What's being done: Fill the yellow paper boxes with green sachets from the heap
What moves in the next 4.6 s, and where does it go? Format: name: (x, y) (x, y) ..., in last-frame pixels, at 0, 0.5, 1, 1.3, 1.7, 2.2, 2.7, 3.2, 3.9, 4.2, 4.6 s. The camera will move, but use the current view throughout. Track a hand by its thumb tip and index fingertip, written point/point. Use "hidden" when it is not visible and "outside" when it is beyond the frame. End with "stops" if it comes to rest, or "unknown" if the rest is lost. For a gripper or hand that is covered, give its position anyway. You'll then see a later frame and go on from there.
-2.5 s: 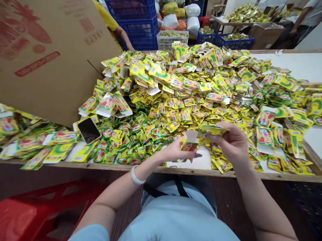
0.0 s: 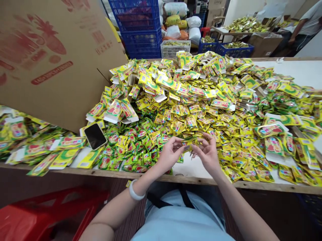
yellow paper box: (167, 82) (170, 81) (185, 149) (183, 148) (188, 162) (206, 175) (270, 142) stops
yellow paper box: (222, 105) (222, 105) (222, 105) (222, 105) (222, 105) (222, 105) (222, 105) (222, 105) (225, 103) (230, 102) (193, 170)
bunch of yellow and green sachets: (191, 143) (222, 149) (193, 158) (219, 143) (195, 159) hidden hidden hidden hidden hidden hidden
bunch of yellow and green sachets: hidden hidden hidden hidden hidden hidden (167, 141) (183, 146) (228, 157) (244, 159) (221, 146)
left hand: (189, 147)/(185, 145) (177, 97)/(178, 97) (191, 143)/(194, 138) (194, 156)/(192, 153) (199, 177)/(199, 153) (214, 194)/(214, 163) (170, 144)/(171, 138) (184, 144)/(187, 145) (225, 111)/(232, 98) (230, 115)/(232, 99) (199, 160)/(202, 164)
right hand: (193, 145)/(198, 141) (216, 152)/(216, 153) (189, 161)/(186, 158) (210, 148)/(210, 145) (200, 162)/(190, 164) (219, 173)/(215, 179) (181, 160)/(177, 155) (188, 148)/(186, 147) (230, 160)/(225, 156) (242, 163)/(239, 161) (221, 148)/(220, 146)

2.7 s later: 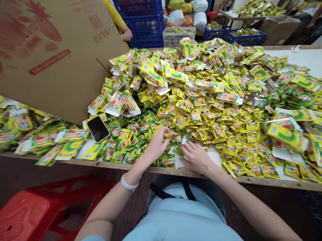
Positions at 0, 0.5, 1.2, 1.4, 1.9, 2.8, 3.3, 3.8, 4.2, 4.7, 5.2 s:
yellow paper box: (229, 98) (229, 98) (231, 96) (238, 95) (197, 165) (195, 163) (202, 172) hidden hidden hidden hidden
bunch of yellow and green sachets: (170, 135) (186, 140) (233, 152) (250, 155) (227, 141) hidden hidden hidden hidden hidden hidden
bunch of yellow and green sachets: hidden hidden hidden hidden hidden hidden hidden hidden (200, 139) (196, 136) (207, 146)
left hand: (173, 138)/(174, 132) (188, 138)/(190, 140) (231, 105)/(239, 90) (237, 109)/(240, 92) (203, 154)/(205, 159) (199, 172)/(200, 141) (208, 184)/(205, 144) (179, 139)/(182, 137) (185, 131)/(183, 140) (192, 131)/(192, 138) (157, 85)/(157, 79)
right hand: (183, 154)/(180, 149) (192, 142)/(189, 141) (234, 155)/(230, 151) (247, 158)/(244, 157) (227, 144)/(226, 141) (209, 165)/(200, 170) (210, 181)/(202, 185) (222, 137)/(218, 129) (215, 139)/(213, 139) (199, 139)/(199, 133) (210, 145)/(210, 146)

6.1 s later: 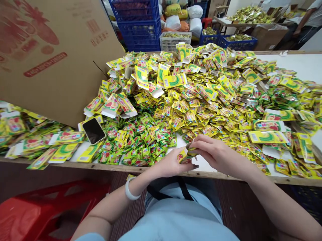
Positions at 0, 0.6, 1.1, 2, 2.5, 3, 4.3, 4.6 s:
yellow paper box: (184, 156) (193, 163) (291, 122) hidden hidden hidden hidden hidden
yellow paper box: (142, 78) (142, 78) (142, 78) (142, 78) (145, 72) (173, 135) (208, 156) (279, 129)
bunch of yellow and green sachets: hidden hidden hidden (191, 141) (207, 151) (213, 143) hidden hidden
left hand: (197, 166)/(191, 160) (202, 177)/(201, 162) (168, 133)/(169, 133) (188, 150)/(189, 126) (158, 94)/(160, 86) (185, 140)/(185, 135) (198, 171)/(199, 146) (164, 138)/(165, 136)
right hand: (198, 150)/(189, 152) (206, 164)/(202, 171) (206, 134)/(205, 131) (189, 147)/(187, 139) (208, 154)/(205, 152) (213, 142)/(214, 146) (214, 162)/(208, 165) (207, 143)/(202, 134)

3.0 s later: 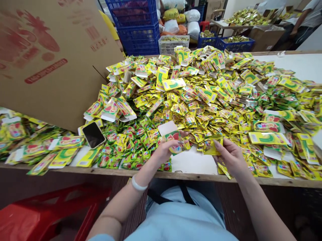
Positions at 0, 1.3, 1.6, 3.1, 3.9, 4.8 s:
yellow paper box: (172, 139) (208, 159) (281, 131) stops
yellow paper box: (155, 106) (155, 106) (155, 106) (155, 106) (172, 134) (175, 151)
bunch of yellow and green sachets: hidden hidden hidden (177, 145) (187, 150) (197, 155)
left hand: (184, 143)/(185, 138) (199, 175)/(199, 149) (164, 141)/(165, 139) (176, 139)/(175, 149) (169, 136)/(163, 123) (182, 167)/(181, 155)
right hand: (213, 145)/(214, 148) (215, 165)/(208, 169) (207, 146)/(202, 137) (176, 150)/(182, 128) (187, 152)/(183, 146) (193, 159)/(190, 155)

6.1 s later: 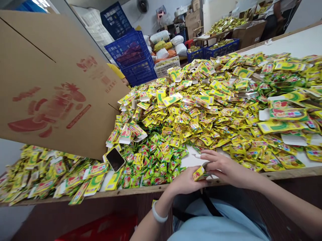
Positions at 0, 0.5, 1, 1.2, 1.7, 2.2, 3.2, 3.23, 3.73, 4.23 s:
yellow paper box: (200, 173) (251, 122) stops
yellow paper box: (172, 100) (172, 100) (172, 100) (172, 100) (172, 100) (172, 100) (185, 139) (187, 142) (188, 154) (188, 151)
green sachet: hidden hidden (201, 157) (205, 171) stops
bunch of yellow and green sachets: hidden hidden (166, 144) (166, 145) (180, 156) (190, 152) (208, 124) (201, 126) (195, 145) (201, 152)
left hand: (210, 187)/(210, 178) (167, 157)/(169, 149) (167, 146)/(167, 138) (168, 145)/(169, 138) (170, 146)/(182, 148) (191, 158)/(190, 145) (194, 139)/(190, 136) (197, 146)/(193, 142) (200, 156)/(198, 152) (196, 156)/(194, 144)
right hand: (205, 172)/(204, 179) (213, 149)/(209, 144) (204, 147)/(204, 150) (199, 142)/(196, 140) (193, 146)/(191, 148) (188, 152)/(184, 147) (209, 132)/(207, 126) (205, 131)/(203, 125) (198, 144)/(194, 147) (199, 151)/(192, 149)

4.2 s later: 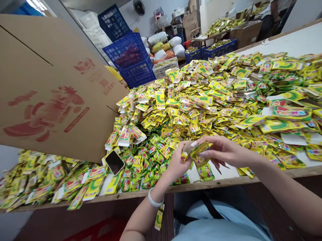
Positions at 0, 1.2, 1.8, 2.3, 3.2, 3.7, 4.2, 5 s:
yellow paper box: (187, 153) (191, 158) (201, 172) (257, 114) stops
yellow paper box: (137, 133) (137, 133) (137, 133) (137, 133) (137, 133) (132, 135) (178, 153) (190, 162)
bunch of yellow and green sachets: (200, 153) (194, 147) hidden hidden hidden hidden hidden hidden
bunch of yellow and green sachets: hidden hidden hidden hidden (187, 155) (203, 156) (195, 140) (193, 157)
left hand: (196, 157)/(193, 146) (204, 165)/(200, 159) (216, 191)/(210, 163) (170, 147)/(175, 140) (189, 156)/(191, 154) (137, 138)/(144, 132) (191, 159)/(187, 151) (202, 173)/(189, 142)
right hand: (198, 153)/(191, 150) (200, 149)/(196, 149) (208, 177)/(206, 185) unknown

